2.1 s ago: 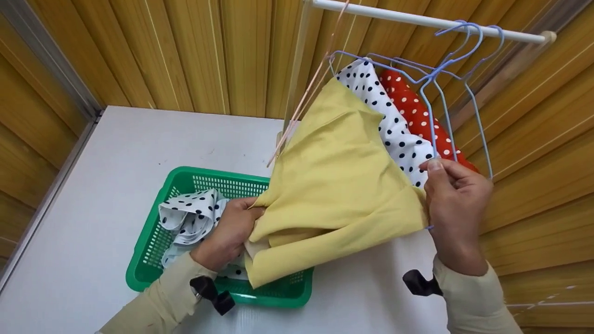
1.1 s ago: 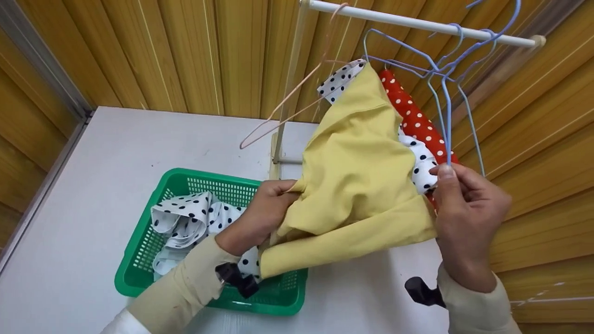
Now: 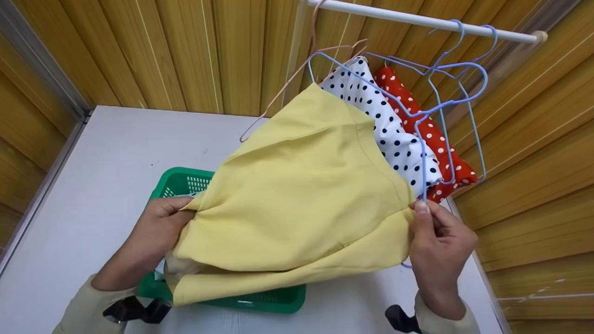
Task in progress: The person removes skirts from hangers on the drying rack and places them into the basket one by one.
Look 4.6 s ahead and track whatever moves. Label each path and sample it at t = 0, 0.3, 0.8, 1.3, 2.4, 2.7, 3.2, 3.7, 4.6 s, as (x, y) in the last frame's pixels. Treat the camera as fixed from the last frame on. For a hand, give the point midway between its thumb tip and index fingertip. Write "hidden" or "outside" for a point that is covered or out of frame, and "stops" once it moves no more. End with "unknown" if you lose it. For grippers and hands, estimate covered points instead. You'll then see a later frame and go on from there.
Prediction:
yellow skirt: (295, 199) (270, 218) (221, 238) (238, 234) (258, 227) (252, 232) (257, 241) stops
blue wire hanger: (411, 130) (427, 138) (418, 132) (413, 133) (409, 134) (406, 134) (399, 135) (398, 137) (394, 141)
left hand: (208, 210) (183, 206) (161, 201) (169, 247) (235, 247) (225, 187) (264, 206) (233, 282) (211, 260)
right hand: (423, 204) (436, 197) (431, 198) (425, 200) (424, 200) (419, 200) (416, 201) (416, 201) (412, 206)

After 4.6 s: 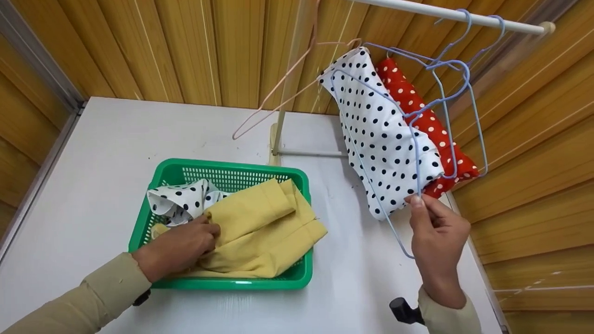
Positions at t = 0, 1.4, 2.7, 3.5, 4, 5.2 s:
yellow skirt: (255, 232) (242, 232) stops
blue wire hanger: (397, 135) (402, 129) (396, 82) (380, 84) (368, 87) (368, 90)
left hand: (211, 255) (140, 238) stops
right hand: (415, 201) (421, 193) (410, 120) (383, 121) (370, 119) (424, 119)

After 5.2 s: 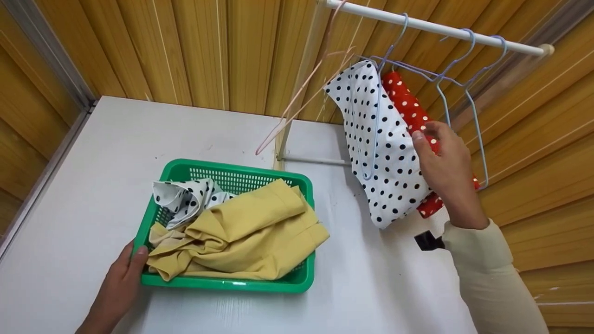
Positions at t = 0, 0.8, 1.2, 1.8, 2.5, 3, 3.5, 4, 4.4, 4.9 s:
white skirt with black polka dots: (381, 144) (381, 144) (389, 147) (408, 171) (421, 178) (426, 186) (455, 221) (484, 257) (489, 255) (510, 250)
blue wire hanger: (438, 94) (438, 94) (437, 94) (440, 99) (450, 96) (455, 95) (463, 110) (465, 124) (463, 126) (462, 129)
left hand: (146, 239) (147, 240) (146, 240) (148, 251) (148, 251) (148, 252) (148, 253) (147, 251) (150, 236) (289, 218)
right hand: (428, 131) (457, 141) (444, 147) (443, 144) (461, 137) (467, 141) (477, 162) (480, 182) (478, 188) (478, 194)

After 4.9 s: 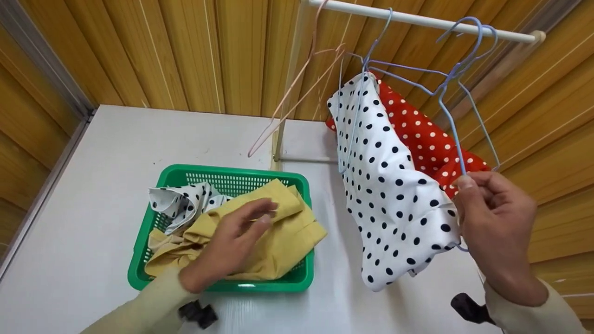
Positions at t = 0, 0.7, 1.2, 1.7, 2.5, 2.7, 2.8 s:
white skirt with black polka dots: (390, 186) (381, 192) (383, 197) (370, 199) (348, 181) (345, 177) (348, 176)
blue wire hanger: (434, 111) (424, 119) (439, 119) (438, 127) stops
left hand: (276, 211) (346, 179) (341, 185) (323, 194) (289, 188) (279, 187) (277, 187)
right hand: (464, 183) (457, 192) (470, 188) (471, 179) (474, 179) (477, 177) (481, 175)

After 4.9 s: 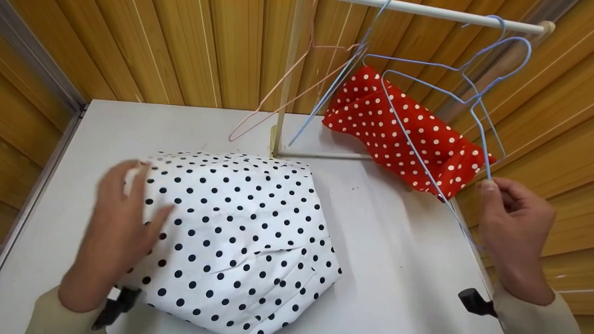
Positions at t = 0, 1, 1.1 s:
white skirt with black polka dots: (234, 237) (249, 256) (249, 255)
blue wire hanger: (455, 130) (431, 138) (430, 138)
left hand: (172, 193) (232, 183) (233, 186)
right hand: (487, 186) (470, 184) (471, 183)

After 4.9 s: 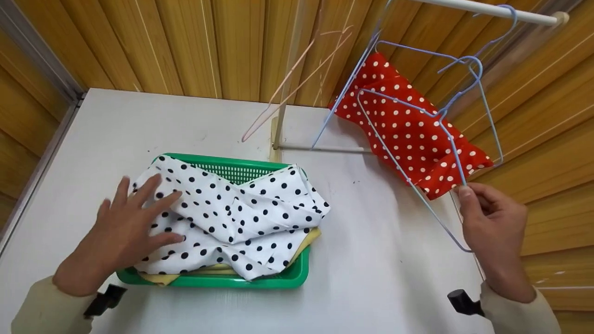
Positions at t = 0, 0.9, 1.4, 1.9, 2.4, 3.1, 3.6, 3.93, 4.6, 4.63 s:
blue wire hanger: (429, 142) (431, 135) (441, 108) (443, 87) (432, 82) (426, 80) (410, 82) stops
left hand: (190, 223) (181, 231) (137, 226) stops
right hand: (466, 191) (466, 184) (473, 156) (474, 133) (458, 112) (441, 110) (421, 118) (430, 122) (506, 121) (505, 121)

